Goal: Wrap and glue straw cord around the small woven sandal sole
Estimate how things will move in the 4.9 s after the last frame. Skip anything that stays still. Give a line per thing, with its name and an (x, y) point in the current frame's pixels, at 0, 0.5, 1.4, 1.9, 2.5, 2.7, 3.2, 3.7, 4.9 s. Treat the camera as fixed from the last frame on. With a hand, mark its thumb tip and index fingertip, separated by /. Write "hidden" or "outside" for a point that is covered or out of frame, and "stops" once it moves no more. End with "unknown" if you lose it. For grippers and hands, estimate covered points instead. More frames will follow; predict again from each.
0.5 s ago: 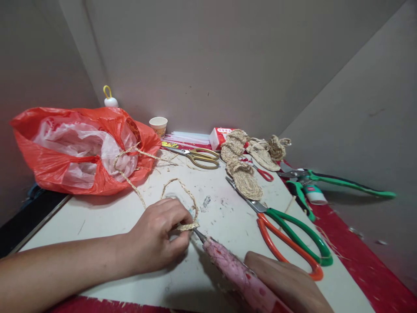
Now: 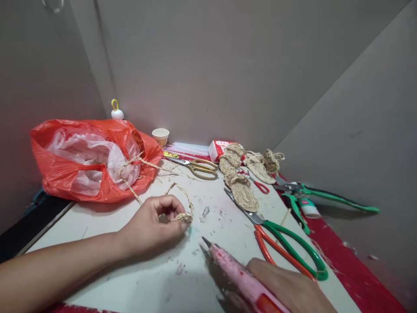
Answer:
small woven straw sandal sole: (182, 217) (169, 238) (169, 245) (170, 247) (180, 235) (184, 232) (184, 230) (183, 231) (180, 224)
twisted straw cord: (180, 189) (181, 194) (187, 188) (183, 194) (181, 197) (181, 198) (168, 207) (169, 207) (165, 202)
left hand: (188, 227)/(182, 223) (184, 228)/(180, 217) (184, 236)/(182, 224) (188, 242)/(184, 230) (187, 242)/(185, 230) (188, 242)/(185, 230) (191, 241)/(187, 236) (189, 239)/(186, 238) (190, 225)/(187, 217)

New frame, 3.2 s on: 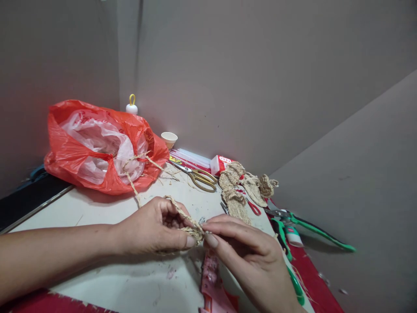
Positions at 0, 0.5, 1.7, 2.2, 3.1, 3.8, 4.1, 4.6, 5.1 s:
small woven straw sandal sole: (192, 234) (191, 235) (189, 228) (202, 232) (204, 240) (205, 247) (205, 245) (205, 247) (203, 251)
twisted straw cord: (179, 209) (178, 209) (176, 203) (193, 195) (133, 189) (135, 192) (136, 196) (133, 193) (132, 196)
left hand: (199, 246)/(194, 240) (196, 244)/(192, 242) (202, 230)/(195, 222) (183, 222)/(200, 216) (188, 242)/(203, 244) (188, 249)/(203, 248) (194, 257)/(208, 247) (189, 248)/(205, 246) (188, 254)/(207, 254)
right hand: (207, 234)/(198, 233) (206, 236)/(201, 238) (203, 235)/(200, 216) (223, 238)/(225, 207) (200, 251)/(205, 243) (202, 252)/(204, 250) (203, 248)/(204, 247) (216, 256)/(222, 234) (205, 259)/(208, 241)

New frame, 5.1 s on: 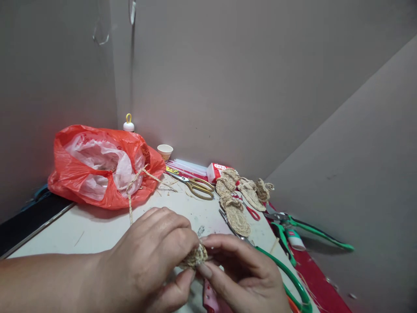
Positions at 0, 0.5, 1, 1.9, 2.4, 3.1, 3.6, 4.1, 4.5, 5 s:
small woven straw sandal sole: (195, 256) (192, 234) (190, 214) (184, 225) (196, 215) (193, 223) (193, 235) (194, 238) (195, 238) (198, 238)
twisted straw cord: (130, 209) (126, 207) (130, 200) (192, 208) (135, 192) (201, 209) (201, 216) (195, 216) stops
left hand: (182, 260)/(196, 257) (182, 264)/(199, 231) (198, 229)/(196, 234) (194, 227)/(198, 234) (188, 221)/(184, 219) (192, 243)/(194, 233) (184, 245)/(195, 222) (184, 247)/(191, 235) (184, 245)/(188, 239) (184, 244)/(188, 241)
right hand: (199, 265)/(200, 247) (205, 233)/(207, 216) (207, 233)/(216, 221) (198, 240)/(197, 237) (202, 231)/(204, 226) (200, 230)/(192, 230) (196, 238)/(191, 238) (193, 240)/(191, 244) stops

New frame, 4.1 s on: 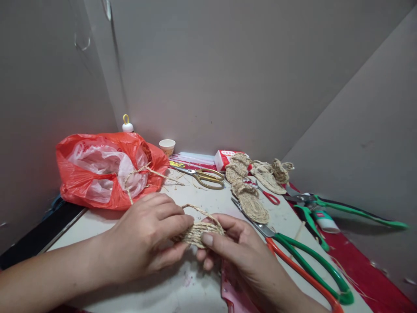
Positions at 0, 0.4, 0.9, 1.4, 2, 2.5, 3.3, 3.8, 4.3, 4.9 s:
small woven straw sandal sole: (199, 232) (200, 232) (202, 232) (188, 208) (194, 223) (189, 230) (198, 237) (195, 238) (197, 238) (195, 229)
twisted straw cord: (197, 210) (198, 209) (200, 209) (192, 186) (191, 193) (189, 198) (185, 197) (181, 199) (182, 202) (180, 196)
left hand: (188, 243)/(195, 230) (188, 240)/(192, 234) (188, 239)/(192, 236) (179, 217)/(181, 207) (191, 219)/(183, 218) (187, 224)/(181, 221) (190, 232)/(185, 228) (194, 237)/(185, 231) (196, 243)/(187, 237) (194, 235)/(185, 231)
right hand: (196, 235)/(197, 239) (197, 233)/(197, 239) (199, 235)/(197, 239) (211, 218)/(210, 227) (197, 231)/(199, 235) (193, 237)/(192, 244) (198, 236)/(191, 257) (200, 247)/(185, 245) (183, 255)/(187, 260) (198, 235)/(195, 228)

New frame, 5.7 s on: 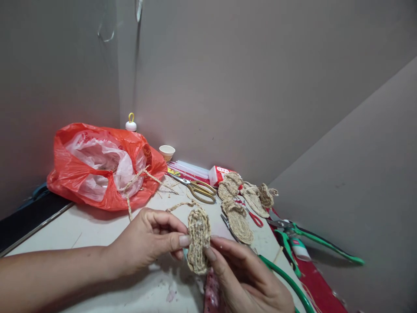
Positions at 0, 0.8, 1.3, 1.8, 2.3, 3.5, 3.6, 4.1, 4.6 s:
small woven straw sandal sole: (198, 240) (198, 242) (201, 238) (194, 249) (192, 262) (189, 275) (188, 276) (194, 250) (190, 225)
twisted straw cord: (180, 205) (182, 204) (186, 200) (188, 215) (191, 225) (190, 229) (189, 230) (195, 216) (196, 204)
left hand: (196, 243)/(187, 241) (192, 240)/(187, 240) (191, 232)/(192, 231) (194, 252)/(189, 249) (191, 264)/(188, 259) (185, 266)/(184, 262) (185, 267)/(184, 263) (192, 235)/(183, 230) (189, 234)/(180, 225)
right hand: (206, 249)/(210, 243) (206, 246)/(207, 241) (208, 241)/(207, 238) (204, 246)/(199, 233) (186, 264)/(192, 253) (181, 273)/(189, 268) (181, 277)/(189, 269) (196, 246)/(193, 233) (234, 215)/(226, 224)

